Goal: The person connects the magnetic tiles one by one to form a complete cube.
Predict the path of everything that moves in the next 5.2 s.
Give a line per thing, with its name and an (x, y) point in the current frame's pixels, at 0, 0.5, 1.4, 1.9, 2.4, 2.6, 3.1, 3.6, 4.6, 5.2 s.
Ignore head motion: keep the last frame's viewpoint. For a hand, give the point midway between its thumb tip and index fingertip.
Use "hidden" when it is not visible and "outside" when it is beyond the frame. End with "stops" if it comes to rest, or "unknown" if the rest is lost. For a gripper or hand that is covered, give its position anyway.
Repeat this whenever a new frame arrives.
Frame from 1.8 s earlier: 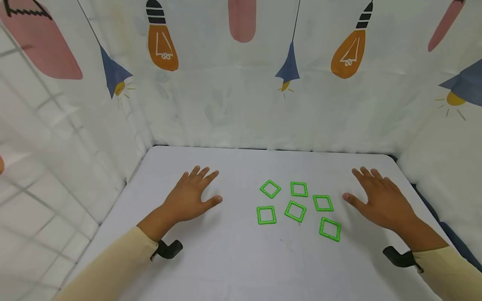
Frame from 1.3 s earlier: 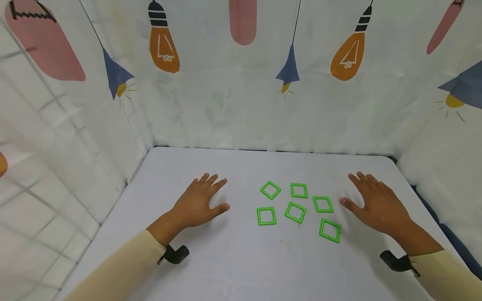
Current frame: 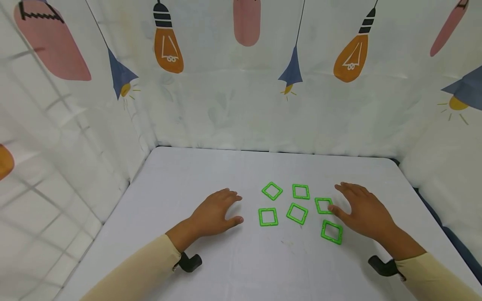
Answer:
left hand: (234, 212) (240, 214) (244, 218) (248, 218) (249, 219) (250, 219) (251, 219) stops
right hand: (328, 199) (324, 201) (316, 205) (313, 207) (310, 208) (309, 209) (304, 213) (301, 215) (298, 218) (298, 219)

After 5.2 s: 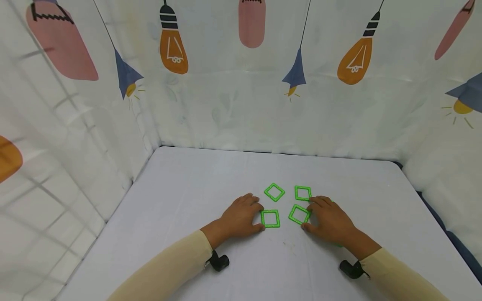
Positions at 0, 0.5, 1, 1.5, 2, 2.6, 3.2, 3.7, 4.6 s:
green square magnetic tile: (300, 215) (298, 215) (298, 215) (298, 216) (297, 216) (295, 212) (292, 209) (289, 207) (284, 206)
right hand: (300, 220) (299, 219) (298, 219) (300, 219) (300, 217) (298, 214) (295, 210) (292, 209) (285, 208)

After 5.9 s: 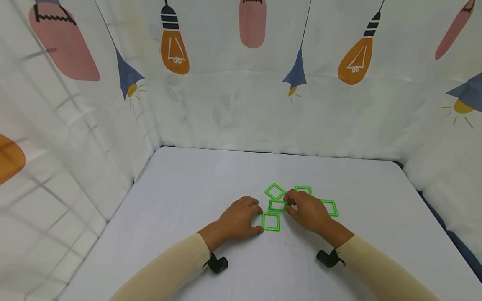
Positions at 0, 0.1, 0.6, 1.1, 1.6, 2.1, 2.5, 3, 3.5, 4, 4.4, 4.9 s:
green square magnetic tile: (278, 206) (278, 206) (276, 207) (273, 207) (272, 208) (273, 207) (272, 207) (272, 207) (271, 208) stops
right hand: (279, 208) (278, 208) (276, 208) (275, 209) (273, 209) (274, 209) (274, 209) (273, 209) (271, 208) (271, 215) stops

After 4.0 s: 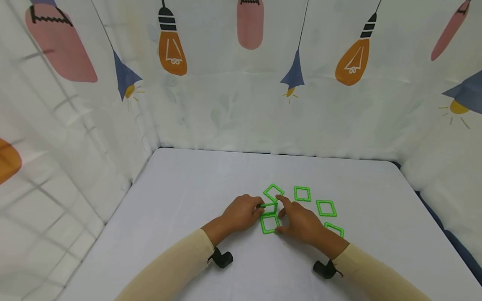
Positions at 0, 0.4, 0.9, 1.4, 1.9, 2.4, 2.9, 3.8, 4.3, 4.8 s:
left hand: (257, 211) (257, 214) (255, 218) (253, 220) stops
right hand: (270, 216) (271, 216) (272, 214) (273, 212) (274, 213) (284, 213) (296, 213) (313, 220) (319, 224) (326, 229)

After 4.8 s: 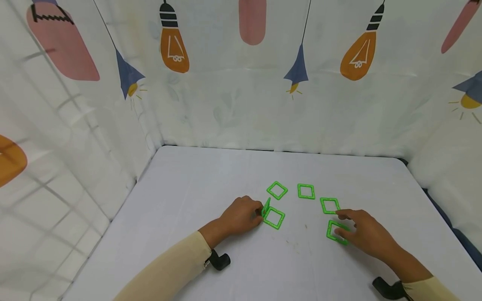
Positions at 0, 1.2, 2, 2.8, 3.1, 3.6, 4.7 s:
green square magnetic tile: (337, 232) (338, 232) (339, 230) (339, 226) (337, 225) (333, 220) (321, 211)
right hand: (330, 227) (337, 237) (337, 236) (339, 229) (338, 226) (333, 220) (321, 212)

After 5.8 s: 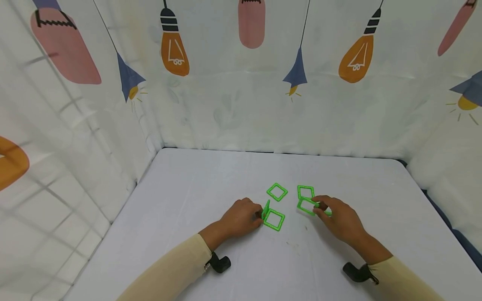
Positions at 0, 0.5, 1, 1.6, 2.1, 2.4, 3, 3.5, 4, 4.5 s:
green square magnetic tile: (308, 207) (303, 205) (298, 204) (294, 203) (290, 203) (288, 202) (285, 203) (282, 204) (281, 205) (279, 206)
right hand: (308, 208) (302, 207) (297, 205) (293, 205) (288, 204) (286, 204) (282, 205) (280, 205) (278, 206) (277, 208)

